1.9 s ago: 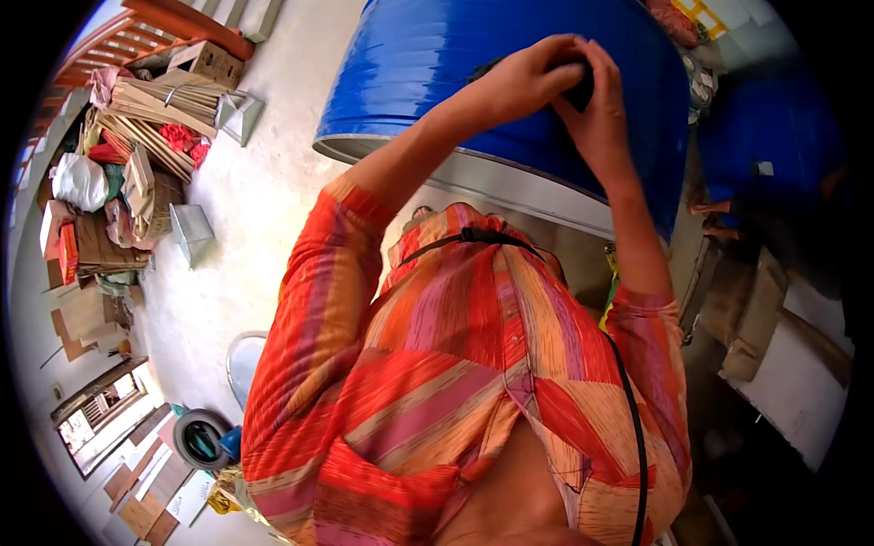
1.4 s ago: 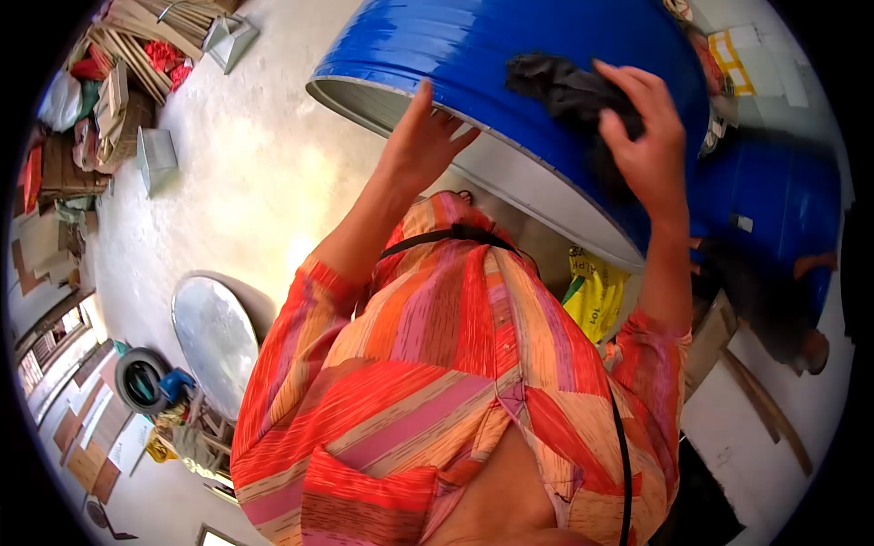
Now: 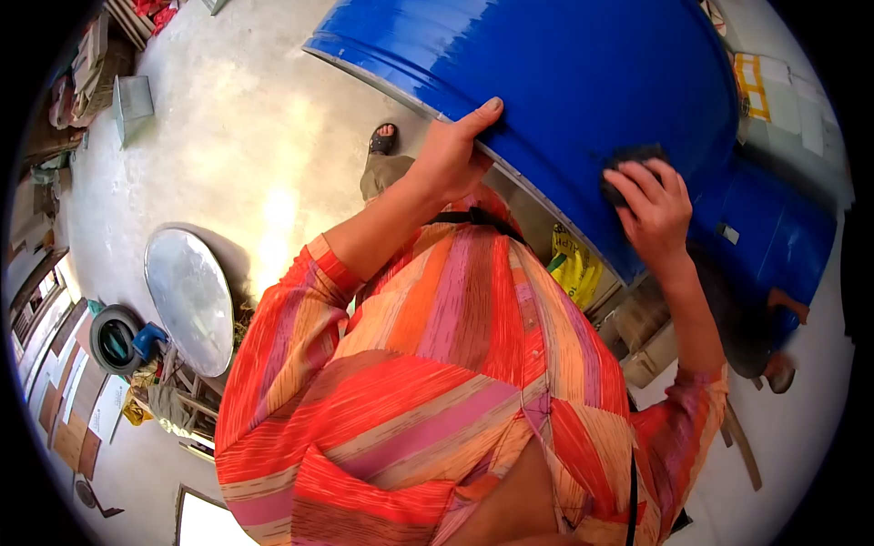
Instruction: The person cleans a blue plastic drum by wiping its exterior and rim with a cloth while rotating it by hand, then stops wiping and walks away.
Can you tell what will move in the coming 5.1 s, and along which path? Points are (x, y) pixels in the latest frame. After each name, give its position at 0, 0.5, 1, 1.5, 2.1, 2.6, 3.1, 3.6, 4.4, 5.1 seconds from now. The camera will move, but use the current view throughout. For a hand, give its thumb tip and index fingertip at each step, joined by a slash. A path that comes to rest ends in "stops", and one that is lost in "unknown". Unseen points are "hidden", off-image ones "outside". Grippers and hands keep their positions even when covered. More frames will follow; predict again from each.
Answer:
large blue drum: (560, 89) (563, 85) (552, 65) (590, 70) (585, 61) (551, 52) (549, 57) (501, 39) (488, 32) (509, 36)
black cloth: (632, 171) (635, 194) (565, 105) (654, 194) (648, 214) (595, 35) (651, 178) (641, 173) (665, 88) (672, 51)
left hand: (498, 99)/(508, 94) (498, 102)/(506, 95) (464, 70)/(499, 77) (397, 21)/(421, 18) (366, 1)/outside (315, 7)/outside outside outside outside outside
right hand: (616, 190)/(606, 165) (622, 211)/(615, 190) (564, 130)/(559, 109) (594, 171)/(602, 151) (650, 207)/(654, 205) (555, 25)/(549, 16) (655, 173)/(654, 173) (630, 190)/(643, 185) (652, 105)/(663, 101) (658, 42)/(665, 33)

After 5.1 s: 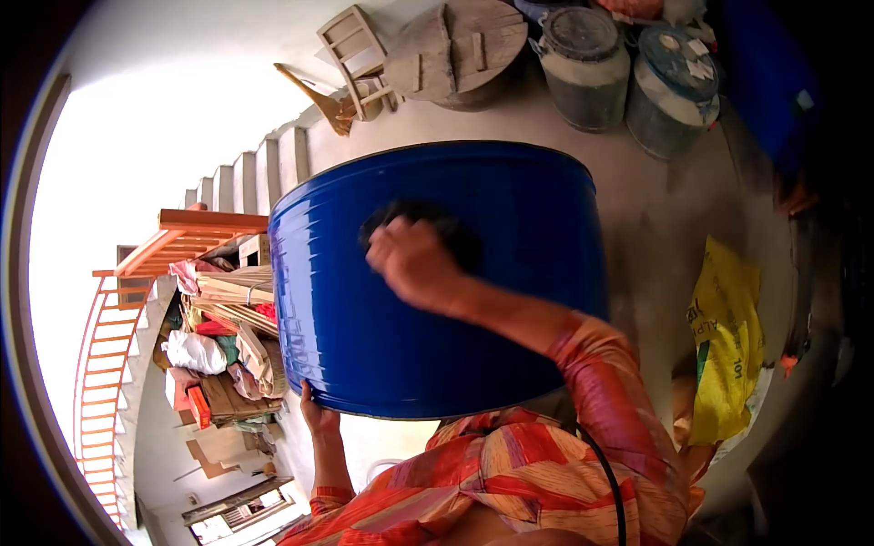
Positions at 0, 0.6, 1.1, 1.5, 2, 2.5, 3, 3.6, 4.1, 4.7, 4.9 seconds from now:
large blue drum: (437, 280) (417, 281) (397, 297) (398, 304) (436, 275) (429, 274) (392, 310) (351, 334) (338, 333) (345, 328) (366, 312)
black cloth: (421, 229) (603, 270) (365, 396) (577, 383) (415, 395) (576, 275) (335, 331) (492, 239) (354, 378) (329, 391) (377, 373)
left hand: (301, 380)/(314, 367) (312, 381)/(322, 368) (313, 377)/(324, 364) (312, 382)/(324, 369) (295, 365)/(305, 353) (291, 373)/(298, 360) (327, 397)/(336, 380) (306, 371)/(317, 361) (310, 366)/(317, 357) (322, 357)/(332, 347) (337, 348)/(345, 339)
right hand: (394, 262)/(385, 250) (598, 280)/(605, 271) (355, 423)/(346, 416) (564, 375)/(573, 363) (402, 413)/(399, 408) (565, 278)/(576, 265) (360, 328)/(348, 320) (477, 241)/(483, 220) (361, 386)/(350, 376) (335, 397)/(325, 388) (376, 382)/(369, 368)

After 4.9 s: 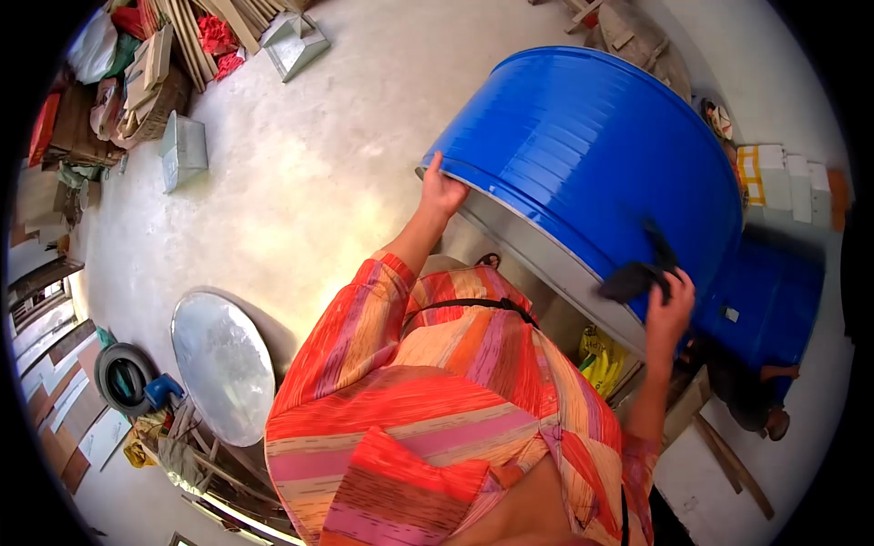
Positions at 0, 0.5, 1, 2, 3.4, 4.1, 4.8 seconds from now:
large blue drum: (594, 184) (604, 200) (612, 205) (614, 234) (639, 239) stops
black cloth: (642, 273) (687, 197) (651, 155) (657, 230) (378, 239) (461, 188) (486, 199)
left hand: (448, 151)/(464, 150) (514, 204)/(522, 206) (539, 234)/(545, 238) (583, 246)/(581, 214) (373, 212)/(382, 214) (471, 158)/(480, 175) (503, 175)/(509, 165)
right hand: (660, 287)/(669, 275) (655, 185)/(659, 176) (660, 168)/(662, 161) (679, 244)/(667, 239) (625, 309)/(626, 303) (625, 310)/(622, 301) (598, 321)/(595, 311)

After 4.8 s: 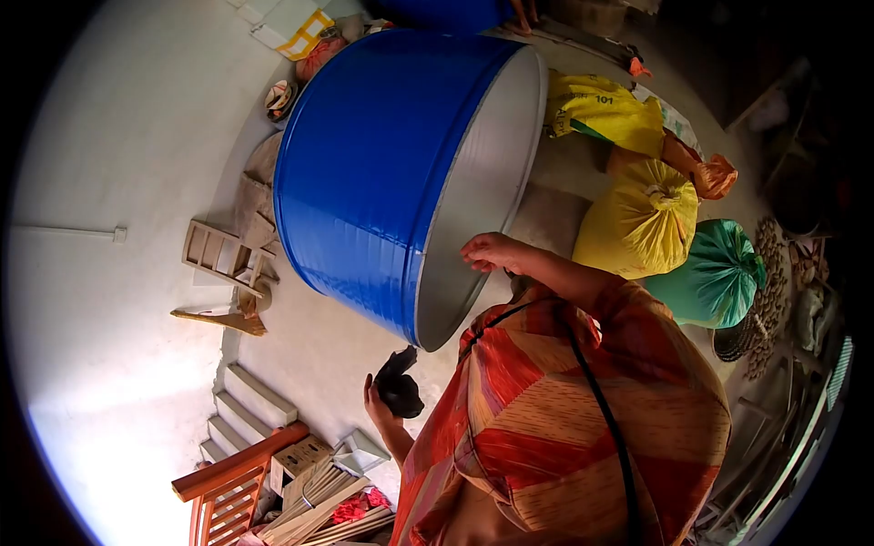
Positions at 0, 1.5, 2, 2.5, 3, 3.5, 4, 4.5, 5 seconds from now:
large blue drum: (403, 177) (403, 177) (403, 177) (394, 190) (384, 202) (359, 316) (359, 316) hidden hidden
black cloth: (397, 385) (395, 386) (341, 342) (362, 211) (427, 372) (478, 455) (476, 498) (415, 506) (344, 497)
left hand: (373, 385)/(370, 372) (369, 386)/(367, 376) (316, 331)/(307, 320) (399, 233)/(386, 220) (405, 375)/(407, 372) (462, 467)/(464, 463) (468, 511)/(469, 506) (415, 519)/(414, 515) (340, 507)/(341, 503)
right hand: (466, 254)/(461, 255) (552, 248)/(555, 251) (510, 157)/(491, 163) (447, 156)/(436, 166) (449, 152)/(440, 161) (427, 338)/(431, 339) outside outside/(192, 535) (180, 525)/(173, 523)

